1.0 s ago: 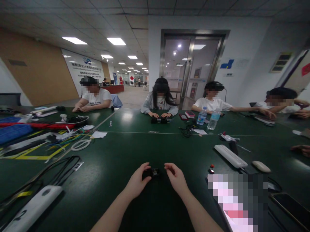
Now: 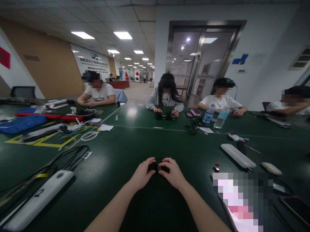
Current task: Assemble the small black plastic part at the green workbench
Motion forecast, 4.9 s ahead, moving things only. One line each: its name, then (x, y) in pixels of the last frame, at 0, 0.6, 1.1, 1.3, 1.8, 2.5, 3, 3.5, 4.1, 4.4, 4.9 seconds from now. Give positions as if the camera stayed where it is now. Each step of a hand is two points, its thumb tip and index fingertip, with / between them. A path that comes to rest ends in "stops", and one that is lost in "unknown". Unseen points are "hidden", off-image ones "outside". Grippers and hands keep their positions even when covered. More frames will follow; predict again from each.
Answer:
small black plastic part: (156, 168) (156, 166) (156, 167) (155, 168) (155, 168) (155, 167) (155, 166) (142, 165) (97, 166) stops
small silver metal piece: (160, 165) (162, 162) (173, 155) (172, 156) (170, 157) (162, 162) (159, 164) (144, 164) hidden hidden hidden
left hand: (153, 172)/(155, 159) (154, 172)/(155, 159) (153, 172)/(155, 159) (153, 172)/(155, 160) (153, 173)/(156, 161) (153, 173)/(157, 160) (158, 167)/(159, 164) (142, 167)/(144, 165) (93, 165)/(92, 163) (95, 166)/(94, 164) (94, 166)/(95, 164)
right hand: (161, 172)/(158, 166) (164, 163)/(162, 160) (176, 155)/(173, 153) (176, 155)/(173, 153) (174, 156)/(171, 155) (163, 165)/(162, 162) (161, 168)/(157, 164) (169, 162)/(168, 155) (168, 163)/(166, 157) stops

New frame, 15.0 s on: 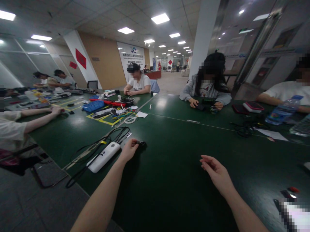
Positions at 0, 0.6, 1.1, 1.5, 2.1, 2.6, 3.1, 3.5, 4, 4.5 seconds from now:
small black plastic part: (142, 144) (142, 145) (143, 146) (143, 146) (144, 145) (144, 144) (141, 141) (141, 141) (185, 158) (193, 163)
small silver metal piece: hidden hidden hidden hidden hidden hidden hidden hidden (190, 158) (196, 162)
left hand: (139, 145)/(138, 142) (139, 145)/(139, 143) (140, 148)/(141, 145) (140, 148)/(142, 146) (142, 148)/(143, 146) (142, 147)/(144, 144) (137, 145)/(140, 140) (138, 144)/(139, 140) (184, 163)/(182, 148) (192, 167)/(192, 157)
right hand: (204, 163)/(202, 157) (204, 163)/(202, 157) (204, 163)/(202, 157) (204, 163)/(201, 157) (204, 163)/(201, 157) (204, 163)/(202, 157) (204, 163)/(201, 157) (204, 163)/(201, 157) (210, 161)/(208, 155) (205, 169)/(201, 161)

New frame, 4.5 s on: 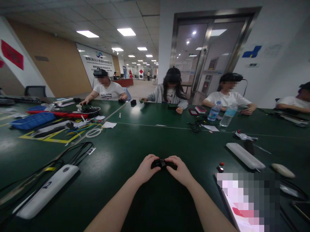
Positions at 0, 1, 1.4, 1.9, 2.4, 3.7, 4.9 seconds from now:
small silver metal piece: (162, 162) (162, 165) (169, 156) (175, 160) (173, 167) (177, 153) (160, 163)
right hand: (169, 166)/(165, 160) (164, 167)/(160, 164) (171, 158)/(170, 155) (179, 153)/(178, 153) (166, 174)/(168, 168) (180, 153)/(177, 152) (163, 165)/(161, 163)

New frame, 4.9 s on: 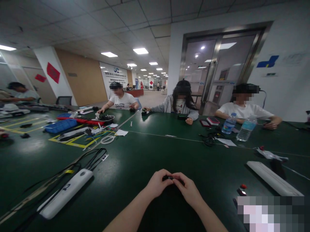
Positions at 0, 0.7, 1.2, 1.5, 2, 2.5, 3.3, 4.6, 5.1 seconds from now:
small black plastic part: (167, 179) (125, 177) (109, 173) (110, 173) (117, 172) (117, 171) (118, 171) (118, 170) (116, 169)
left hand: (173, 181)/(173, 178) (126, 180)/(130, 177) (106, 172)/(105, 169) (110, 169)/(107, 166) (116, 179)/(120, 172) (113, 173)/(115, 169) (119, 174)/(119, 171) (116, 174)/(116, 173) (112, 174)/(113, 170)
right hand: (174, 180)/(172, 177) (180, 175)/(177, 173) (180, 176)/(177, 174) (180, 177)/(178, 174) stops

